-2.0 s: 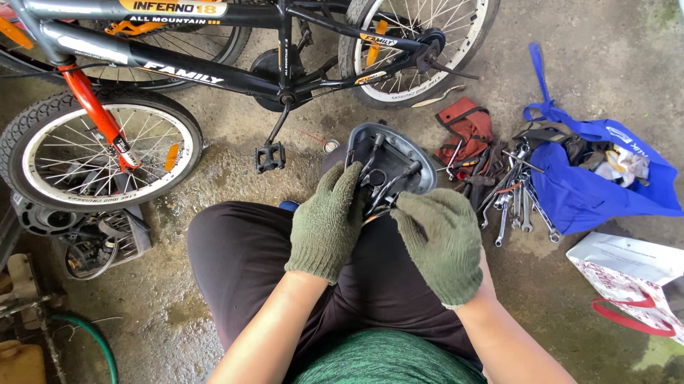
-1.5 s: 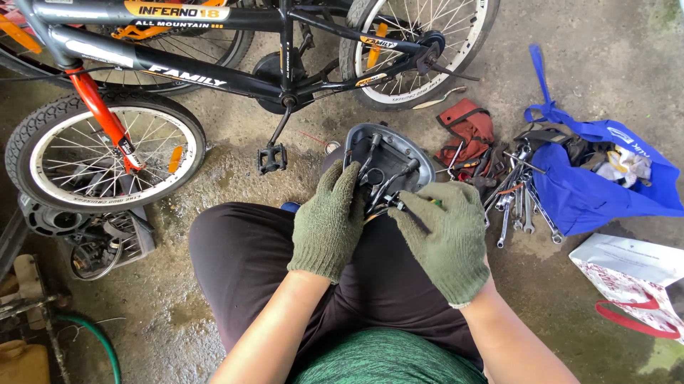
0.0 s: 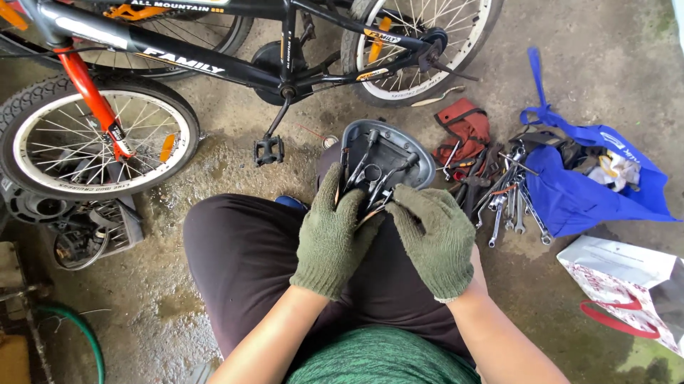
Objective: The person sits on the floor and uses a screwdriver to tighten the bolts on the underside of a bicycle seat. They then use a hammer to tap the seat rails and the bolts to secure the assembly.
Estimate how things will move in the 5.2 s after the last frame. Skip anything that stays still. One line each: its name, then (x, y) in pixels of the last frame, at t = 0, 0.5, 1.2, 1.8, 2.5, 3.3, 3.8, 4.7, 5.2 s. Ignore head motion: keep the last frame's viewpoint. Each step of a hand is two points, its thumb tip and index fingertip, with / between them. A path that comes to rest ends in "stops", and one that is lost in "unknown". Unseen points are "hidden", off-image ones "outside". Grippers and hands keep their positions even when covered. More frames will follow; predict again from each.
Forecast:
ratchet wrench with green and orange handle: (394, 199) (402, 203) (394, 200) (423, 207) (399, 209) (407, 204) (401, 208) (410, 207) (407, 196)
left hand: (380, 221)/(363, 197) (379, 217)/(366, 206) (380, 216)/(366, 206) (379, 215)/(368, 202) (374, 210)/(365, 205) (377, 214)/(367, 206) (377, 215)/(367, 200) (374, 214)/(365, 199) (372, 210)/(366, 198)
right hand: (387, 213)/(395, 192) (380, 209)/(397, 179) (396, 214)/(400, 194) (386, 212)/(415, 169) (383, 208)/(394, 185) (400, 199)/(403, 184) (394, 200)/(398, 194) (394, 202)/(401, 186) (385, 200)/(393, 187)

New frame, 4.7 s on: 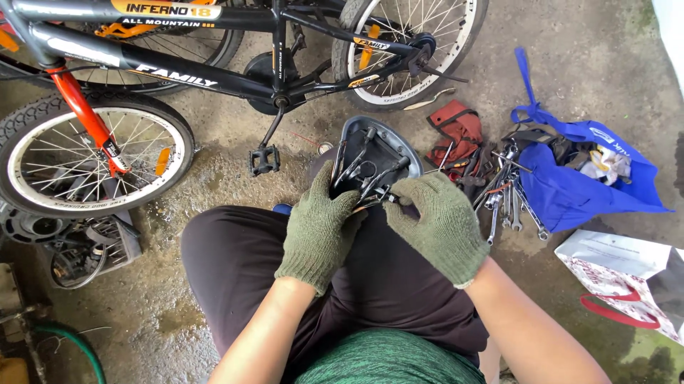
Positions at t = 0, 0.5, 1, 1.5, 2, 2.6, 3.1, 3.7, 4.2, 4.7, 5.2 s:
left hand: (368, 214)/(359, 200) (366, 210)/(360, 199) (369, 210)/(362, 200) (369, 216)/(358, 197) (365, 216)/(346, 192) (366, 222)/(346, 196) (365, 212)/(356, 197) (359, 222)/(360, 199) stops
right hand: (388, 202)/(394, 185) (379, 199)/(387, 187) (380, 207)/(386, 200) (390, 209)/(392, 183) (394, 202)/(398, 176) (389, 193)/(394, 175) (382, 200)/(392, 173) (395, 200)/(392, 182) stops

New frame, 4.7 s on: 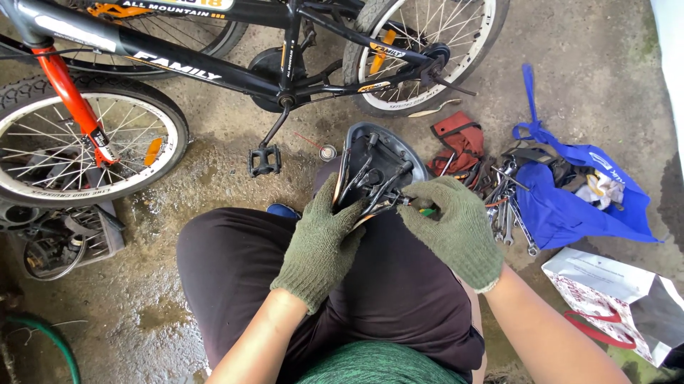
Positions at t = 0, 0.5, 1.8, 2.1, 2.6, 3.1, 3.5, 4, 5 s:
right hand: (400, 212)/(407, 190) (397, 210)/(403, 190) (399, 198)/(405, 175) (403, 200)/(410, 172) (398, 198)/(406, 175) (404, 201)/(413, 177) (395, 204)/(401, 176) (396, 202)/(409, 174) (400, 201)/(410, 176)

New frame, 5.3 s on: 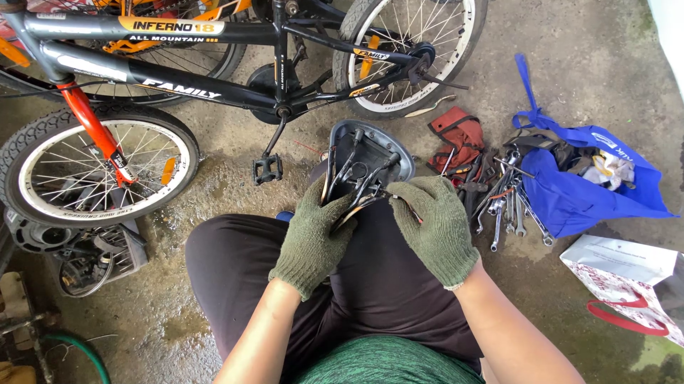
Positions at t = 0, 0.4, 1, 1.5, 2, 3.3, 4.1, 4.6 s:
ratchet wrench with green and orange handle: (408, 208) (406, 197) (398, 194) hidden hidden (406, 211) hidden hidden
left hand: (354, 221)/(360, 193) (355, 220)/(360, 194) (354, 217)/(348, 184) (352, 213)/(347, 180) (350, 216)/(348, 176) (359, 210)/(355, 190) (352, 206)/(339, 190) (347, 161)/(354, 128)
right hand: (401, 197)/(400, 173) (418, 205)/(421, 190) (377, 192)/(386, 180) (374, 199)/(382, 184) (378, 183)/(386, 179) (374, 176)/(386, 163) (373, 187)/(383, 172) (375, 177)/(383, 160)

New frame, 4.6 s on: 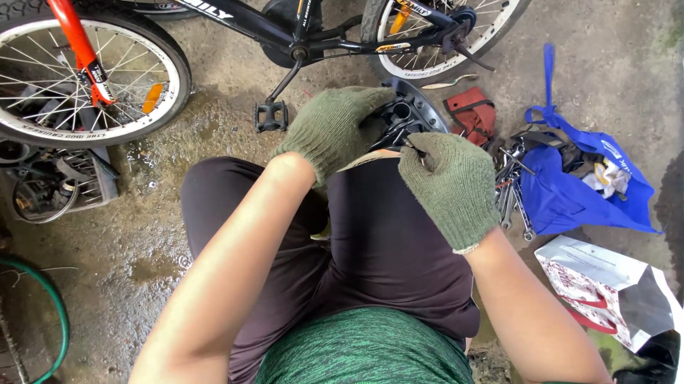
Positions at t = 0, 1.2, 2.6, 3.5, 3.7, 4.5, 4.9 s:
ratchet wrench with green and orange handle: hidden (433, 183) hidden hidden hidden (447, 144) (422, 149)
left hand: (376, 124)/(391, 88) (391, 143)/(376, 101) (380, 144)/(374, 120) (382, 135)/(364, 116) (373, 148)/(367, 123) (382, 170)/(374, 105) (376, 174)/(380, 111)
right hand: (408, 148)/(419, 131) (406, 152)/(412, 150) (413, 158)/(415, 151) (408, 150)/(415, 152) (403, 144)/(428, 113) (428, 150)/(439, 129) (425, 152)/(426, 138)

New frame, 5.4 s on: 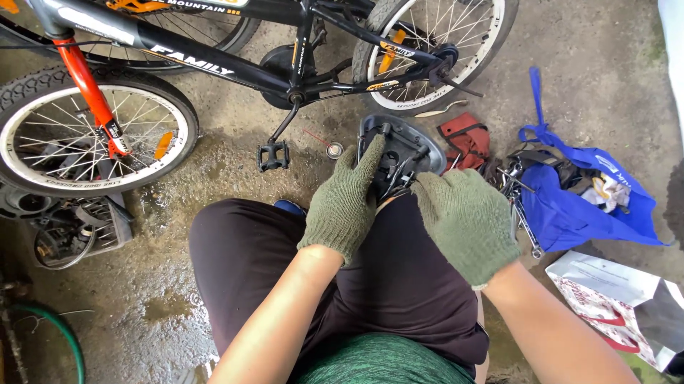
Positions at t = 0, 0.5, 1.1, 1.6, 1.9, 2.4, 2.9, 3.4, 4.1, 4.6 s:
ratchet wrench with green and orange handle: (414, 182) (419, 187) (410, 183) (417, 184) (414, 182) (415, 186) (425, 188) (409, 180) (434, 206) (439, 207)
left hand: (372, 195)/(379, 141) (385, 200)/(376, 141) (381, 195)/(373, 136) (381, 199)/(373, 138) (378, 194)/(373, 137) (374, 189)/(371, 136) (377, 195)/(368, 137) (367, 193)/(372, 137) (370, 198)/(374, 140) (362, 197)/(383, 146)
right hand: (416, 190)/(423, 174) (411, 191)/(417, 174) (419, 186)/(418, 177) (420, 185)/(421, 174) (418, 182)/(422, 167) (414, 189)/(421, 175) (399, 186)/(413, 157) (398, 178)/(415, 164) (409, 180)/(417, 176) (422, 184)/(420, 187)

